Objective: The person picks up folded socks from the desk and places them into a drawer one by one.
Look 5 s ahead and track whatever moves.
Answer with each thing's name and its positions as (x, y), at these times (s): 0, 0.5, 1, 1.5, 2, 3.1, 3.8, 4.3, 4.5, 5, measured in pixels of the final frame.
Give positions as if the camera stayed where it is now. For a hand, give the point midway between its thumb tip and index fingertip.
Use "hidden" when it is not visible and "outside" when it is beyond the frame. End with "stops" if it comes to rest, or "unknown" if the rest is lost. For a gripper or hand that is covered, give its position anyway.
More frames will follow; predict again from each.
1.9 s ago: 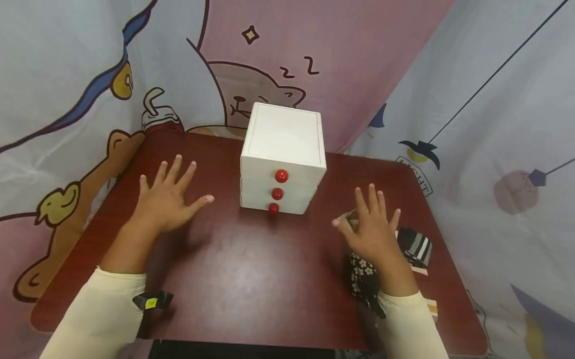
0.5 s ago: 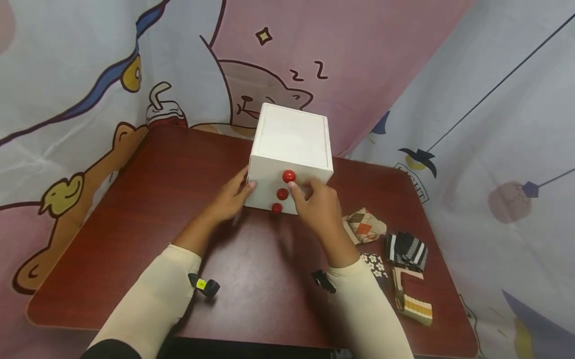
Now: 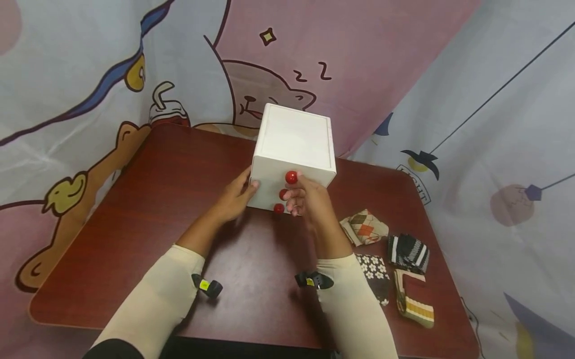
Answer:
white drawer with red knob: (292, 176) (291, 175) (291, 181) (290, 196) (289, 205) (288, 214) stops
right hand: (297, 179) (298, 177) (298, 182) (297, 197) (296, 208) (314, 224) (379, 246) (379, 263) (379, 267) (381, 269)

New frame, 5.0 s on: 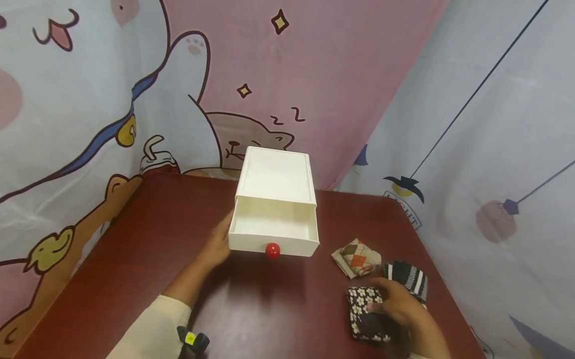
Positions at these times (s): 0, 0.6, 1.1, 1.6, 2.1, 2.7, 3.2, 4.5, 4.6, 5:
dark folded socks with white flowers: (367, 312) (368, 313) (367, 314) (366, 315) (366, 304) (361, 264) (337, 224) (306, 203) (299, 202) (274, 201)
right hand: (374, 297) (380, 304) (378, 305) (377, 307) (377, 297) (372, 258) (350, 219) (318, 196) (311, 195) (288, 193)

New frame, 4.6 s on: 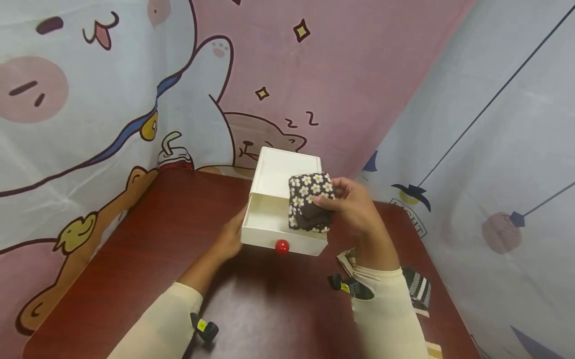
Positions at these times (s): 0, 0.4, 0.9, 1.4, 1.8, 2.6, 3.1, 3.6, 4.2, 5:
dark folded socks with white flowers: (310, 201) (287, 200) (274, 203) (269, 209) (267, 212) stops
right hand: (323, 195) (301, 193) (289, 198) (282, 209) (281, 218) (291, 221) (321, 205) (352, 211) (379, 235) (387, 252)

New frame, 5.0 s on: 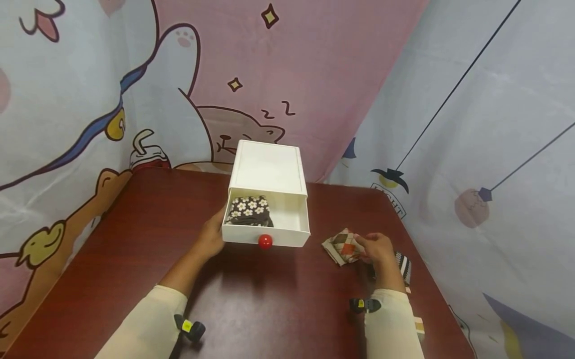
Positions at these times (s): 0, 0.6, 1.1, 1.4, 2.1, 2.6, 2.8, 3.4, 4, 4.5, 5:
beige and orange argyle folded socks: (343, 246) (343, 247) (341, 248) (342, 248) (344, 248) (345, 235) (346, 227) (334, 200) (299, 193) (289, 200) (287, 206)
right hand: (368, 237) (361, 245) (359, 247) (362, 242) (355, 238) (360, 222) (363, 215) (355, 185) (319, 177) (306, 186) (303, 195)

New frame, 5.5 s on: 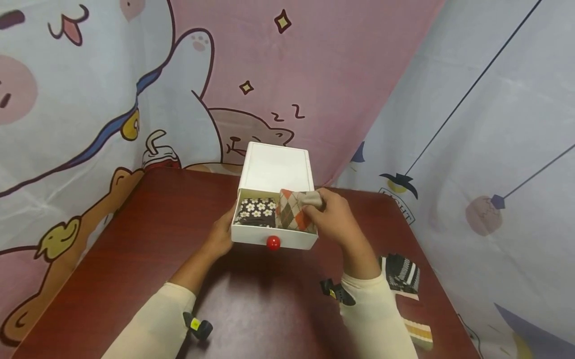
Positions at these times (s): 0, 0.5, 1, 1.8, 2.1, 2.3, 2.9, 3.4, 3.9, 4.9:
white drawer with red knob: (273, 239) (273, 239) (273, 239) (273, 239) (273, 239) (273, 239) (273, 239) (273, 239) (274, 239) (275, 226)
left hand: (247, 211) (247, 211) (245, 210) (248, 209) (245, 208) (236, 199) (240, 210) (235, 202) stops
right hand: (313, 205) (310, 210) (309, 210) (312, 212) (318, 209) (317, 216) (314, 219) (318, 221) (274, 253) (280, 227)

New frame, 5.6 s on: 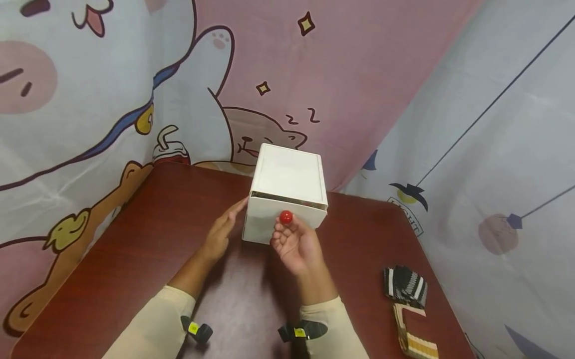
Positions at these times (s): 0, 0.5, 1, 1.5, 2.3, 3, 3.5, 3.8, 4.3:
white drawer with red knob: (276, 227) (276, 227) (276, 227) (276, 227) (281, 227) (281, 229) (280, 238) (279, 243) (279, 251)
right hand: (293, 217) (294, 211) (295, 211) (299, 221) (288, 231) (286, 231) (284, 240) (284, 245) (283, 254)

